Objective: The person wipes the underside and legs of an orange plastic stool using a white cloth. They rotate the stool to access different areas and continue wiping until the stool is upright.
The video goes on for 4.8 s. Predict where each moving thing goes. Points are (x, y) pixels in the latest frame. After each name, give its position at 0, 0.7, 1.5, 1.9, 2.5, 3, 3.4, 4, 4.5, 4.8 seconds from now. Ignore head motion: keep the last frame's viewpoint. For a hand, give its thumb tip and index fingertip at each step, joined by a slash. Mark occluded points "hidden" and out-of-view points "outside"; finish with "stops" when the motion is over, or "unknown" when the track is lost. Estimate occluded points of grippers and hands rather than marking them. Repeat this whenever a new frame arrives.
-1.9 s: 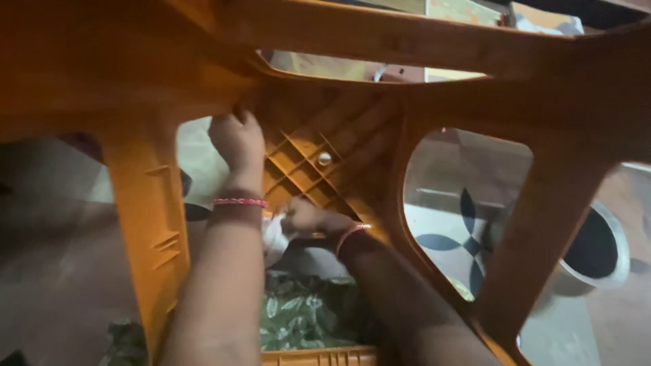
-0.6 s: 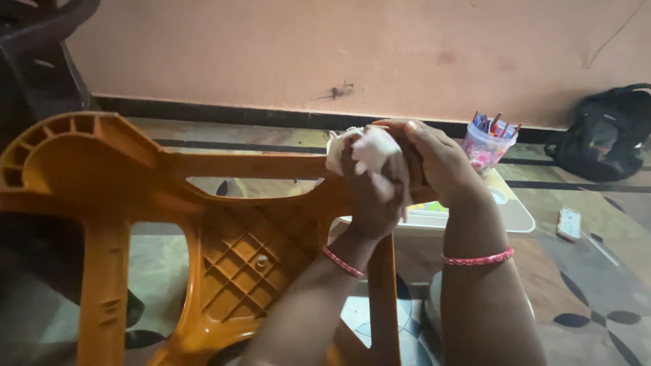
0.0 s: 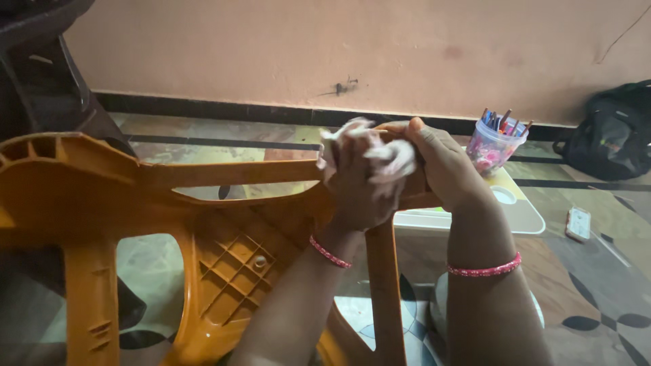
orange plastic stool: (259, 254) (259, 263) (249, 256) (258, 262) (263, 266) (242, 256) (246, 247) (246, 247) (246, 253) (238, 250)
white cloth: (371, 153) (373, 141) (361, 166) (333, 179) (361, 225) (384, 177) (354, 188) (347, 197) (367, 259) (364, 219)
left hand: (395, 173)/(383, 144) (407, 171)/(385, 123) (394, 173)/(375, 147) (370, 182)/(353, 162) (378, 212)/(370, 205) (413, 207)/(408, 170) (387, 227)/(382, 193) (366, 224)/(368, 213) (371, 274)/(377, 255) (370, 237)/(378, 221)
right hand: (419, 123)/(383, 135) (426, 113)/(382, 127) (431, 110)/(381, 124) (411, 116)/(383, 120) (405, 120)/(387, 117) (415, 115)/(375, 122) (403, 123)/(384, 122) (393, 119)/(378, 113) (392, 119)/(378, 113) (396, 123)/(380, 118)

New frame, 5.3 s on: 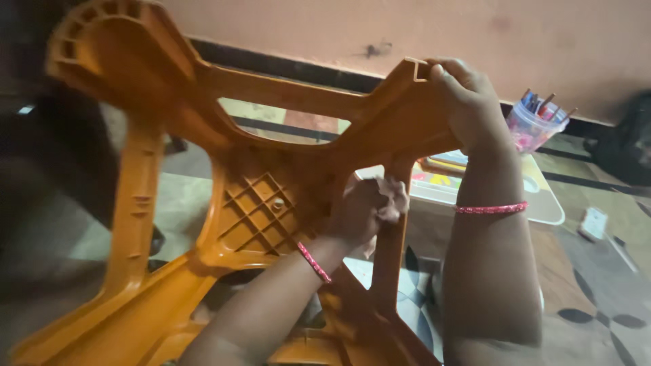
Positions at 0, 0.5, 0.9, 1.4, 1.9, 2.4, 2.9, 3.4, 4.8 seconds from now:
orange plastic stool: (278, 197) (277, 204) (279, 205) (287, 213) (286, 213) (280, 215) (277, 211) (284, 216) (281, 211)
white cloth: (389, 199) (391, 232) (389, 156) (391, 180) (393, 169) (385, 194) (382, 147) (405, 254) (376, 138)
left hand: (391, 217)/(393, 206) (394, 237)/(391, 245) (394, 158)/(393, 164) (401, 196)/(399, 186) (401, 188)/(399, 181) (390, 201)/(393, 199) (382, 169)/(390, 154) (399, 256)/(409, 251) (386, 151)/(387, 135)
right hand: (435, 74)/(420, 68) (428, 62)/(417, 60) (422, 54)/(411, 53) (446, 48)/(438, 43) (409, 149)/(407, 136) (405, 150)/(398, 141) (404, 148)/(395, 140) (401, 142)/(393, 131) (392, 164)/(397, 136)

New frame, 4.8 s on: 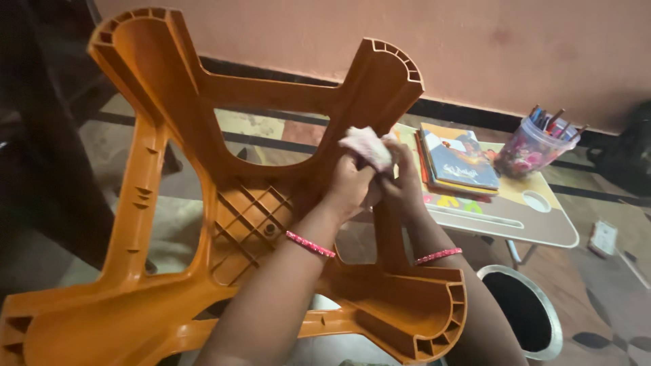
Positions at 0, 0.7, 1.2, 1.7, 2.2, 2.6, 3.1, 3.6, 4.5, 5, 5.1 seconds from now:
orange plastic stool: (271, 223) (261, 228) (266, 219) (267, 225) (263, 219) (261, 207) (264, 218) (241, 216) (266, 188) (270, 178) (262, 186)
white cloth: (366, 148) (381, 217) (367, 149) (395, 260) (372, 147) (382, 191) (389, 205) (297, 103) (162, 73) (186, 41) (173, 56)
left hand: (377, 161)/(377, 145) (364, 184)/(360, 164) (367, 188)/(366, 174) (373, 182)/(370, 166) (366, 194)/(368, 170) (371, 168)/(362, 144) (152, 39)/outside (138, 25)/(156, 20) (119, 8)/(162, 16) (134, 34)/(157, 25) (134, 37)/(156, 24)
right hand: (382, 175)/(387, 146) (399, 223)/(378, 212) (374, 145)/(370, 126) (411, 255)/(396, 252) (378, 144)/(386, 126) (390, 215)/(398, 173) (388, 222)/(382, 195) (307, 96)/(309, 65) (145, 118)/(144, 80) (181, 85)/(192, 49) (181, 78)/(189, 43)

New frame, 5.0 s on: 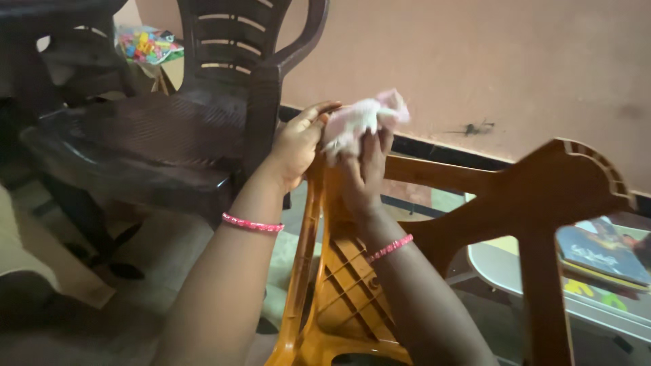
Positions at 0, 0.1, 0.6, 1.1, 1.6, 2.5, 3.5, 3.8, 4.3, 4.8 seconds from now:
orange plastic stool: (427, 249) (419, 257) (381, 275) (390, 267) (385, 276) (377, 269) (375, 275) (378, 265) (393, 259) (391, 262)
white cloth: (364, 119) (350, 130) (324, 222) (337, 195) (317, 246) (317, 226) (304, 251) (300, 294) (319, 194) (317, 237)
left hand: (329, 114)/(343, 106) (329, 116)/(343, 105) (328, 112)/(333, 101) (323, 194)/(322, 173) (321, 180)/(320, 161) (316, 185)/(318, 167) (312, 208)/(312, 191) (311, 201)/(313, 189) (322, 202)/(328, 201) (317, 185)/(313, 176)
right hand: (351, 154)/(367, 125) (353, 149)/(366, 120) (317, 243)/(313, 217) (319, 215)/(326, 186) (312, 276)/(309, 254) (312, 240)/(312, 214) (299, 264)/(297, 250) (312, 296)/(300, 282) (316, 214)/(312, 188) (327, 249)/(318, 239)

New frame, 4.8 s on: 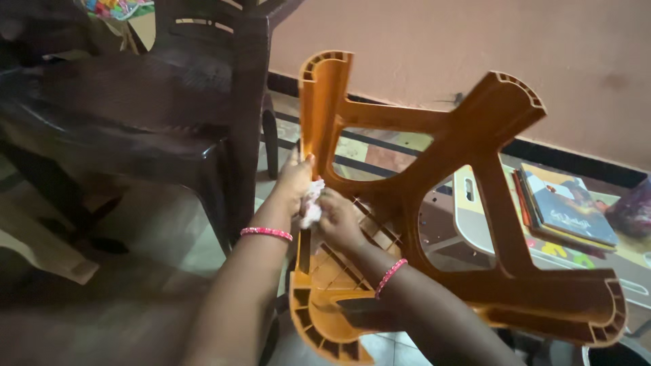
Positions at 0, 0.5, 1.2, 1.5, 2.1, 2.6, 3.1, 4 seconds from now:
orange plastic stool: (381, 226) (384, 224) (360, 229) (365, 230) (373, 231) (372, 229) (374, 226) (380, 229)
white cloth: (311, 202) (334, 145) (294, 246) (296, 238) (282, 289) (317, 266) (296, 262) (335, 285)
left hand: (310, 153)/(306, 144) (308, 160)/(316, 155) (307, 151)/(306, 135) (311, 184)/(298, 172) (311, 184)/(313, 174) (309, 187)/(313, 178) (303, 184)/(306, 176) (308, 189)/(313, 174)
right hand: (322, 213)/(313, 204) (333, 158)/(332, 146) (312, 280)/(288, 258) (305, 255)/(295, 244) (303, 287)/(277, 280) (316, 275)/(300, 268) (302, 271)/(286, 259) (346, 299)/(345, 295)

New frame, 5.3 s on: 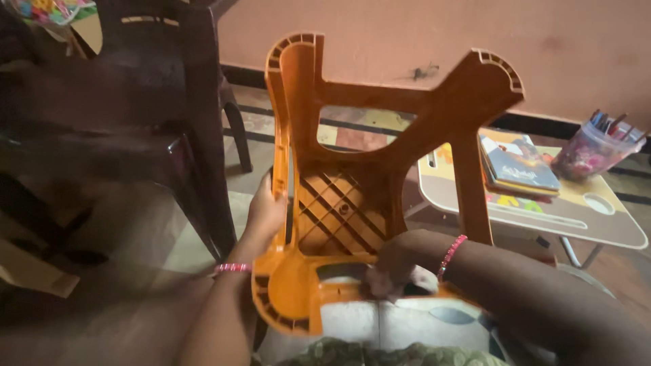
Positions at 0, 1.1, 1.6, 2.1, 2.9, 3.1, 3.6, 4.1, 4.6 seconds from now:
orange plastic stool: (346, 202) (352, 190) (335, 213) (335, 200) (368, 181) (355, 193) (342, 196) (351, 181) (335, 173)
white cloth: (412, 280) (310, 100) (343, 116) (423, 116) (318, 76) (310, 101) (293, 171) (311, 122) (308, 171)
left hand: (284, 196)/(274, 174) (295, 102)/(282, 76) (283, 92)/(272, 66) (272, 86)/(262, 61) (295, 94)/(288, 66) (284, 94)/(289, 66) (300, 126)/(294, 118) (291, 132)/(290, 118) (287, 130)/(287, 123)
right hand: (373, 287)/(385, 281) (295, 138)/(297, 113) (320, 149)/(320, 129) (413, 122)/(416, 113) (299, 104)/(300, 76) (287, 127)/(291, 104) (297, 185)/(289, 172) (287, 147)/(288, 119) (302, 183)/(307, 176)

